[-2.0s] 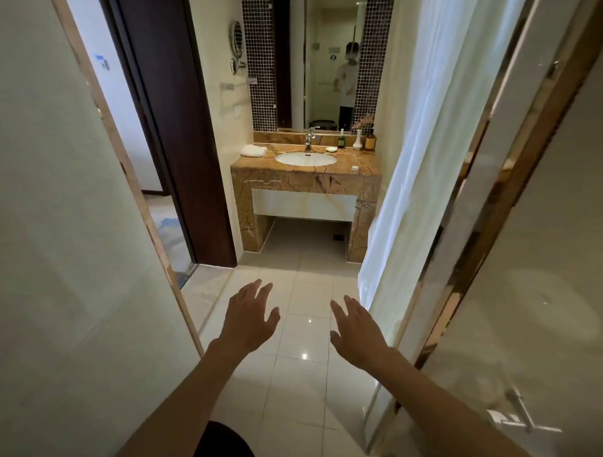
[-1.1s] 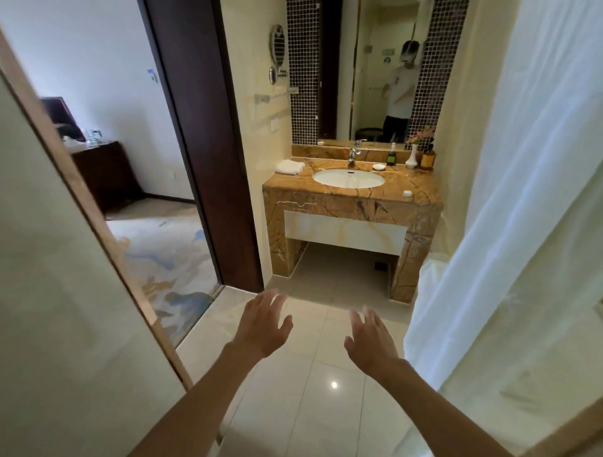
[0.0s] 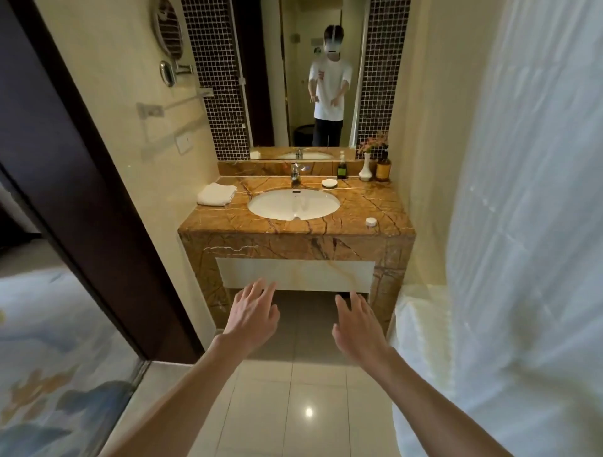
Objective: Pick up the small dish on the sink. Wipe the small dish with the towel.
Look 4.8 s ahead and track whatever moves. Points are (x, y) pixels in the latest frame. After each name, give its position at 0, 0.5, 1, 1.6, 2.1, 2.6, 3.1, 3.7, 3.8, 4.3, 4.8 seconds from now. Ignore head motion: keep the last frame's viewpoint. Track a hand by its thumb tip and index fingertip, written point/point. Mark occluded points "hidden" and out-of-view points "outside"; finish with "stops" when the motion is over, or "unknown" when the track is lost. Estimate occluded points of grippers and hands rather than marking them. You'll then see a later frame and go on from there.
small white dish: (329, 183) (329, 183) (329, 183) (329, 183) (329, 183) (329, 183) (329, 185) (331, 188) (331, 188) (314, 192) (307, 195)
left hand: (275, 302)/(274, 281) (285, 245)/(286, 229) (300, 208)/(299, 197) (311, 182)/(308, 174) (313, 176)/(312, 171) (318, 179)/(316, 182) (327, 188)/(329, 189) (329, 189)/(329, 193) (329, 190)/(330, 192) (315, 195)/(317, 197) (306, 197)/(307, 199)
right hand: (336, 319)/(338, 290) (327, 256)/(327, 240) (327, 221)/(330, 204) (329, 187)/(329, 177) (330, 182)/(330, 176) (337, 182)/(337, 181) (331, 178)/(329, 181) (334, 181)/(335, 184) (333, 181)/(334, 185) (315, 185)/(315, 184) (315, 190)/(314, 189)

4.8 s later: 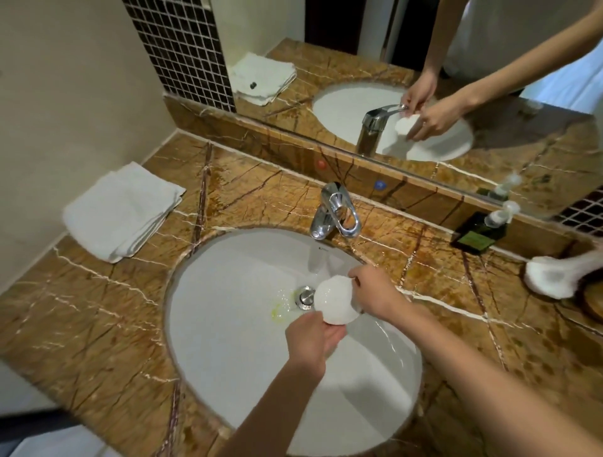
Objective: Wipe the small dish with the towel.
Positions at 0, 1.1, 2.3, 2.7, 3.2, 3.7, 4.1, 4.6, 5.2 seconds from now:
small white dish: (337, 300) (140, 252) (87, 229) (79, 241) (71, 237) (75, 234) (79, 231) hidden hidden
white towel: (122, 212) (122, 212) (135, 211) (129, 209) (126, 210) (121, 205) (136, 208) (134, 205) (139, 204)
left hand: (327, 320)/(331, 315) (120, 253)/(123, 246) (75, 226)/(72, 223) (65, 228)/(73, 219) (63, 225)/(66, 223) (64, 227)/(80, 228) (67, 230)/(74, 221) (77, 226)/(77, 217) (77, 227)/(81, 216)
right hand: (366, 290)/(360, 296) (155, 260)/(156, 254) (121, 202)/(125, 200) (79, 233)/(72, 234) (110, 236)/(89, 245) (56, 236)/(64, 239) (129, 235)/(126, 242) (114, 234)/(99, 243) (117, 239)/(106, 245)

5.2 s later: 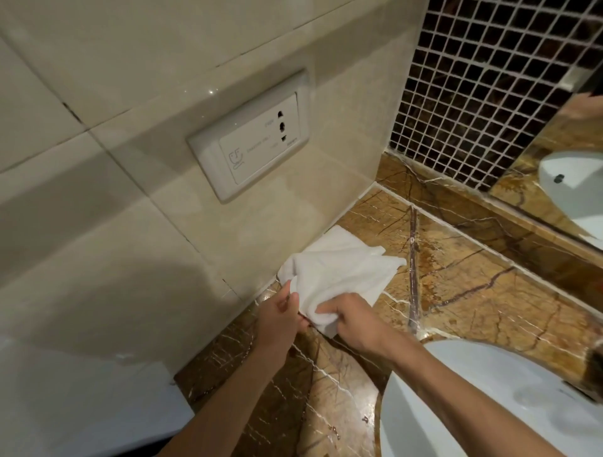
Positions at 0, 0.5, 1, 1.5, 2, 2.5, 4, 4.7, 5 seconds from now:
small white dish: hidden (319, 297) (330, 286) (330, 290) (315, 294) hidden hidden (303, 278) (317, 284)
left hand: (294, 295)/(295, 280) (302, 304)/(314, 301) (324, 300)/(325, 289) (326, 291)/(321, 315) (310, 292)/(316, 294) (323, 280)/(328, 294) (315, 284)/(318, 302) (293, 289)/(307, 293) (301, 311)/(314, 301)
right hand: (336, 323)/(321, 326) (356, 307)/(338, 281) (365, 298)/(363, 285) (354, 271)/(346, 281) (347, 286)/(333, 294) (333, 310)/(332, 284) (328, 270)/(322, 278) (326, 275)/(314, 281) (365, 264)/(351, 261)

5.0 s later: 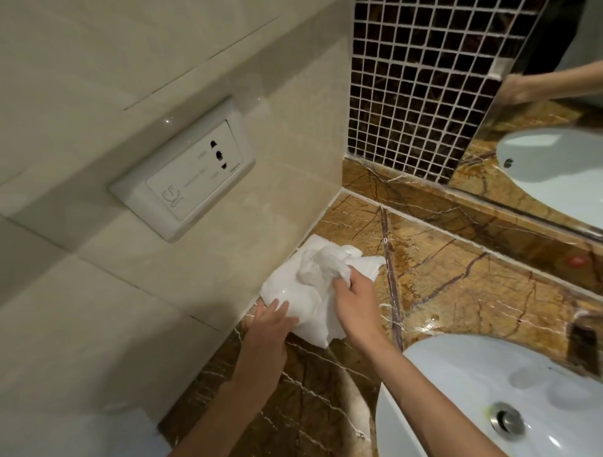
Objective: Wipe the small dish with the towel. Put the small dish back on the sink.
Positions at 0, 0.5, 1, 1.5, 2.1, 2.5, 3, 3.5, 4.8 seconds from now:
small white dish: (294, 302) (292, 319) (291, 318) (302, 308) (449, 337) outside outside outside outside
left hand: (281, 334)/(294, 321) (290, 316)/(296, 309) (290, 317)/(295, 306) (287, 318)/(289, 304) (415, 335)/(416, 313) (577, 444)/(575, 427) outside outside outside
right hand: (337, 275)/(324, 274) (308, 312)/(299, 308) (306, 312)/(298, 309) (367, 279)/(377, 265) (463, 368)/(456, 356) outside outside outside outside

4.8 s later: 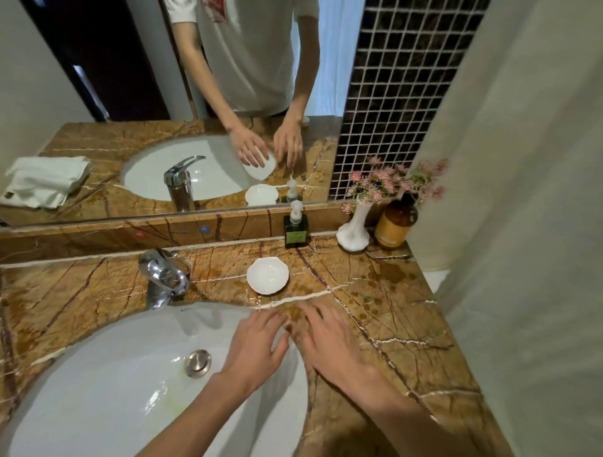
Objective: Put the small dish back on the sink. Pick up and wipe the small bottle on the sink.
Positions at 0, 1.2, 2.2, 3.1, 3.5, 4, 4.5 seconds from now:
small round white soap: hidden outside outside outside (290, 385) (252, 280) (254, 273)
small round white soap: hidden hidden outside outside (249, 381) (226, 344) (239, 312)
left hand: (284, 333)/(285, 319) outside outside outside/(304, 456) (254, 397)/(246, 359) (232, 353)/(225, 324) (243, 319)/(240, 301)
right hand: (304, 325)/(301, 302) outside outside outside/(358, 445) (289, 374)/(289, 348) (267, 283)/(269, 274) (265, 282)/(264, 273)

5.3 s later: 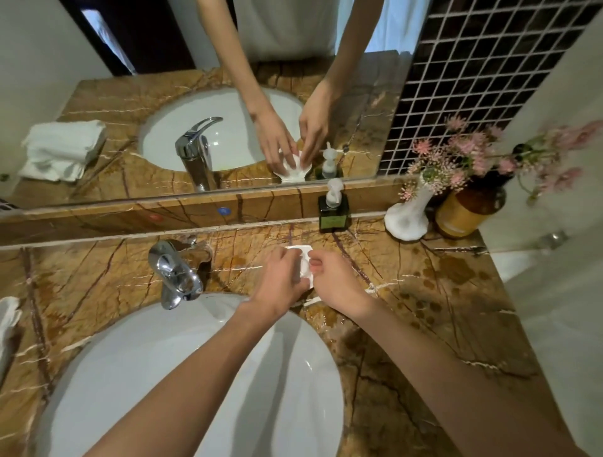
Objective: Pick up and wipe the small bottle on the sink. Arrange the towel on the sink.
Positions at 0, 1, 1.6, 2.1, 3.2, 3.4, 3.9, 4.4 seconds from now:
white towel: (8, 325) (8, 325) (8, 325) (8, 325) (12, 362) (22, 359) (18, 359) outside
left hand: (309, 277)/(300, 253) (300, 283)/(297, 264) (174, 413)/(162, 381) outside outside outside outside outside
right hand: (319, 271)/(309, 251) (314, 280)/(303, 254) (208, 397)/(188, 362) outside outside outside outside outside

